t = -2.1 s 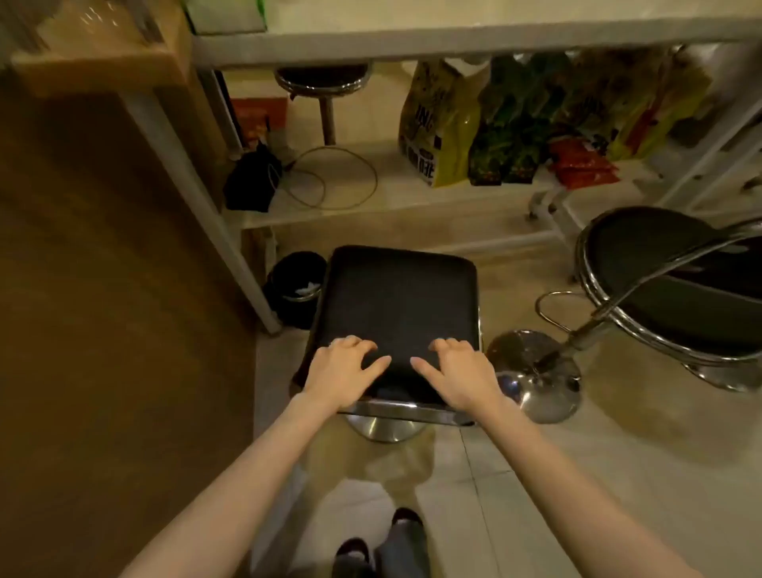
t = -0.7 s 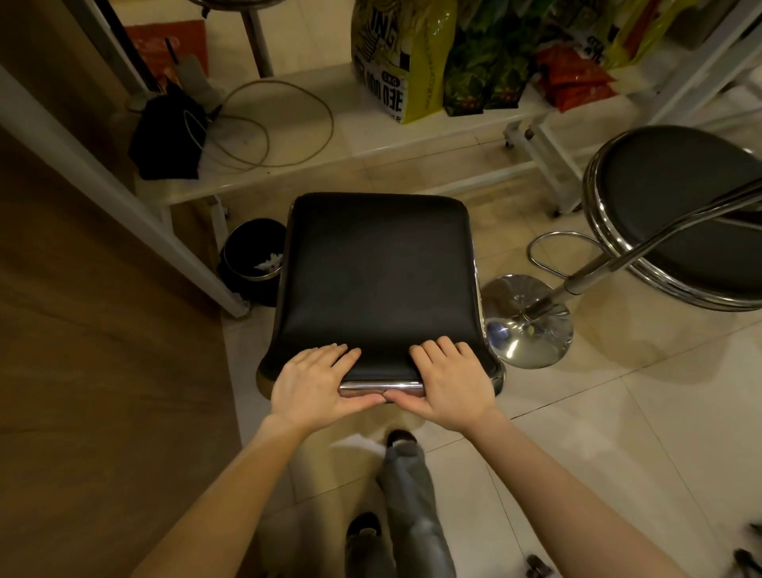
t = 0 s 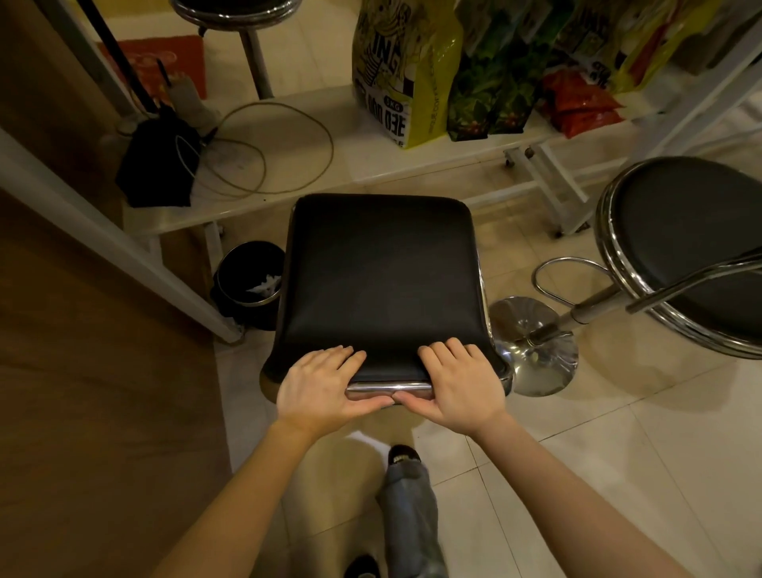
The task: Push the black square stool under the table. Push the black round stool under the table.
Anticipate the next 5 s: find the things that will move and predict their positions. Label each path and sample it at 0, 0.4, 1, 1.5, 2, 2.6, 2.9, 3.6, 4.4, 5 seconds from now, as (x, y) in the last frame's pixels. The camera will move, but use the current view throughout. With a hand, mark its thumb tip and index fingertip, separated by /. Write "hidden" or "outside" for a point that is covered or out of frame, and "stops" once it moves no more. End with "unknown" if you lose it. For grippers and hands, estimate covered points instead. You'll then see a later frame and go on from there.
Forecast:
black square stool: (383, 292) (387, 272) (396, 262) (402, 257) (397, 256) (380, 247) stops
black round stool with chrome backrest: (693, 254) (693, 254) (693, 254) (693, 254) (693, 254) (693, 254) (693, 254) (675, 274) (666, 269) (640, 243)
left hand: (390, 382)/(357, 363) (405, 350)/(370, 340) (445, 342)/(403, 330) (470, 325)/(420, 326) (460, 339)/(409, 320) (668, 218)/(644, 168) outside outside outside outside
right hand: (395, 380)/(426, 359) (408, 351)/(436, 329) (446, 331)/(462, 308) (468, 325)/(473, 298) (464, 333)/(467, 299) (641, 258)/(650, 194) outside outside outside outside

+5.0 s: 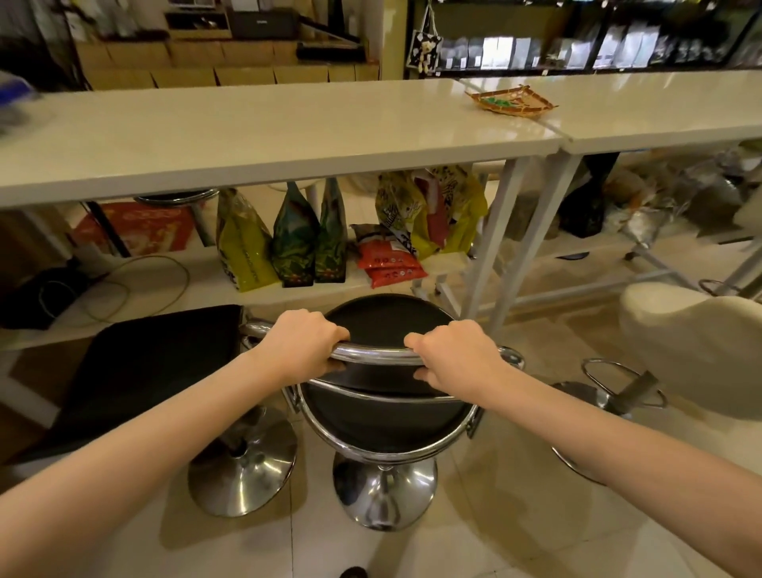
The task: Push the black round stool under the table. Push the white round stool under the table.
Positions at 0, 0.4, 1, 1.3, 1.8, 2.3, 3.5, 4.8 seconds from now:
black round stool with chrome backrest: (385, 381) (376, 360) (353, 341) (359, 333) (369, 329) (376, 322) (377, 325) hidden
left hand: (351, 356)/(350, 338) (339, 309)/(340, 293) (304, 284)/(306, 271) (313, 275)/(315, 260) (344, 273)/(336, 257) (369, 266)/(361, 253) (396, 294)/(386, 248) outside
right hand: (408, 359)/(408, 339) (391, 313)/(392, 297) (358, 282)/(352, 270) (358, 274)/(357, 259) (386, 272)/(381, 252) (414, 265)/(407, 249) (437, 281)/(427, 214) outside

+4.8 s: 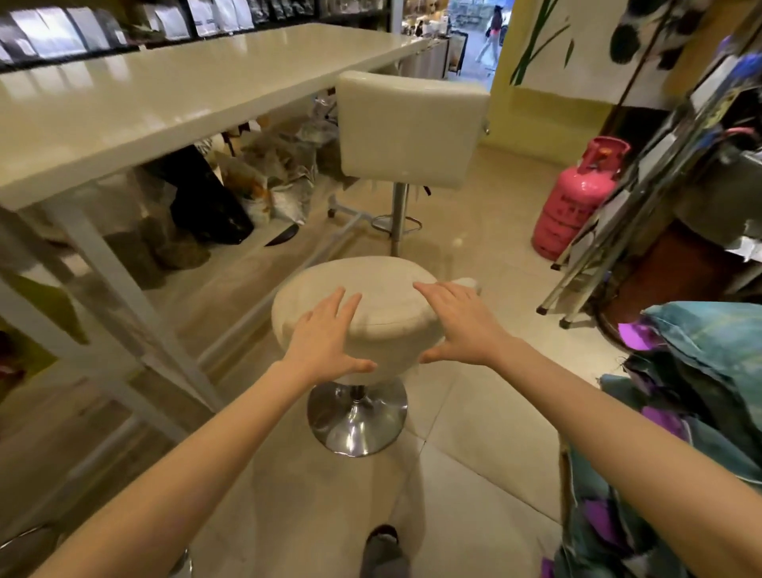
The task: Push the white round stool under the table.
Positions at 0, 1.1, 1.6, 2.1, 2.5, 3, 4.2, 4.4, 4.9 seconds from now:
white round stool with low back: (363, 316) (365, 313) (356, 311) (335, 296) (317, 280) (301, 269) stops
left hand: (376, 363)/(356, 287) (422, 335)/(396, 315) (409, 326)/(387, 304) (373, 303)/(357, 281) (343, 283)/(330, 259) (312, 259)/(301, 243) (372, 232)/(346, 228) (378, 237)/(351, 227) (369, 244)/(346, 230)
right hand: (415, 359)/(414, 280) (443, 321)/(423, 294) (442, 323)/(426, 294) (407, 300)/(392, 274) (375, 277)/(363, 253) (345, 261)/(334, 239) (387, 224)/(363, 209) (389, 219)/(365, 206) (386, 224)/(365, 211)

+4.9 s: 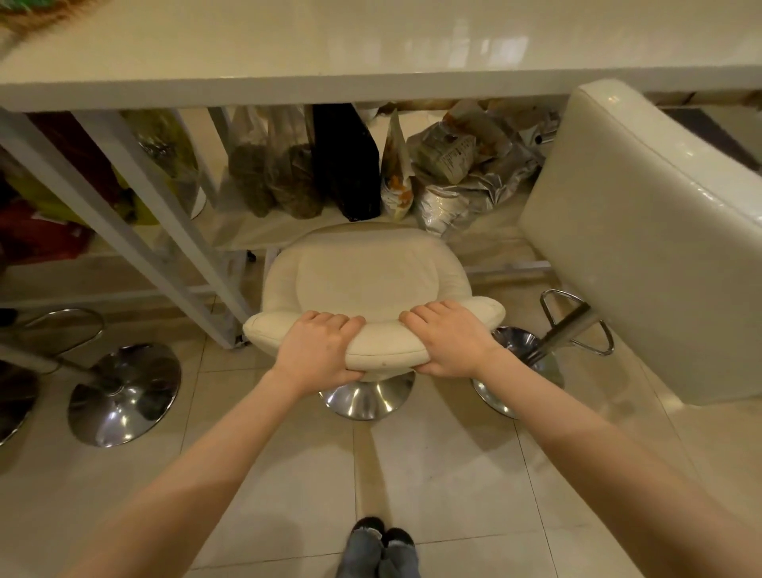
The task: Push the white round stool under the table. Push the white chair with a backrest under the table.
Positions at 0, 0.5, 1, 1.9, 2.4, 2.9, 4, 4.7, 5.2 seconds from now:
white round stool with low back: (369, 298) (390, 293) (390, 293) (390, 293) (390, 293) (390, 293) (390, 293) (390, 293) hidden
white chair with backrest and armrests: (652, 244) (652, 244) (652, 244) (728, 281) (743, 281) (732, 285) (715, 281) (678, 269) (678, 269)
left hand: (353, 383)/(352, 335) (402, 348)/(390, 279) outside/(750, 129) outside outside outside outside outside outside
right hand: (418, 372)/(411, 327) (421, 347)/(434, 267) (710, 218)/outside outside outside outside outside outside outside

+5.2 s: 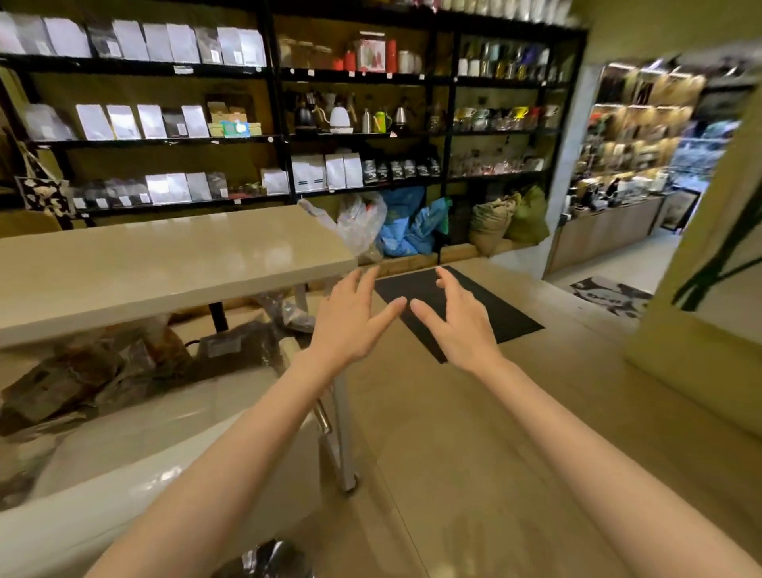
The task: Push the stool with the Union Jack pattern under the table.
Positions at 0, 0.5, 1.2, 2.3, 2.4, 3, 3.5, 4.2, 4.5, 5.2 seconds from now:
Union Jack stool: hidden hidden hidden (207, 275) (207, 275) (207, 275) (210, 276) (212, 276) (206, 281) (191, 300)
left hand: (403, 298)/(376, 263) (462, 217)/(444, 193) (431, 173)/(414, 163) (306, 180)/(294, 177) (295, 181)/(282, 179) (245, 214)/(227, 216) (232, 227)/(223, 235) (223, 227)/(227, 236) (218, 233)/(223, 239) (206, 244)/(211, 253)
right hand: (412, 298)/(438, 262) (470, 217)/(487, 195) (437, 177)/(439, 169) (312, 182)/(303, 172) (301, 183)/(291, 174) (244, 214)/(225, 208) (230, 232)/(215, 235) (226, 231)/(215, 232) (221, 234)/(210, 236) (211, 246)/(198, 251)

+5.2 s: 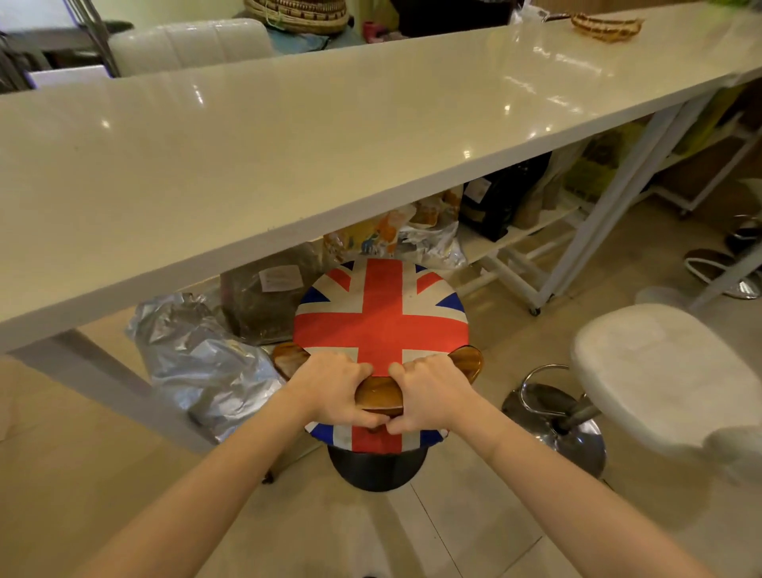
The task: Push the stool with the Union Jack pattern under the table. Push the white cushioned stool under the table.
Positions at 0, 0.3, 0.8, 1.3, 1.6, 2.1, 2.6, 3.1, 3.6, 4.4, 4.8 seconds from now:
Union Jack stool: (381, 346) (375, 328) (377, 330) (374, 330) (372, 332) (369, 330) (375, 319) stops
white tufted cushioned stool: (673, 381) (673, 381) (673, 381) (673, 381) (673, 381) (673, 381) (673, 381) (673, 381) (673, 381) (701, 385) (692, 384)
left hand: (390, 415)/(358, 387) (382, 380)/(352, 356) (426, 379)/(389, 363) (467, 354)/(427, 352) (474, 350)/(439, 351) (473, 360)/(430, 333) (652, 322)/(609, 262) outside outside outside outside
right hand: (374, 415)/(391, 373) (368, 381)/(386, 346) (413, 384)/(420, 348) (462, 367)/(452, 330) (464, 365)/(453, 330) (455, 370)/(428, 320) (600, 335)/(610, 263) outside outside outside outside

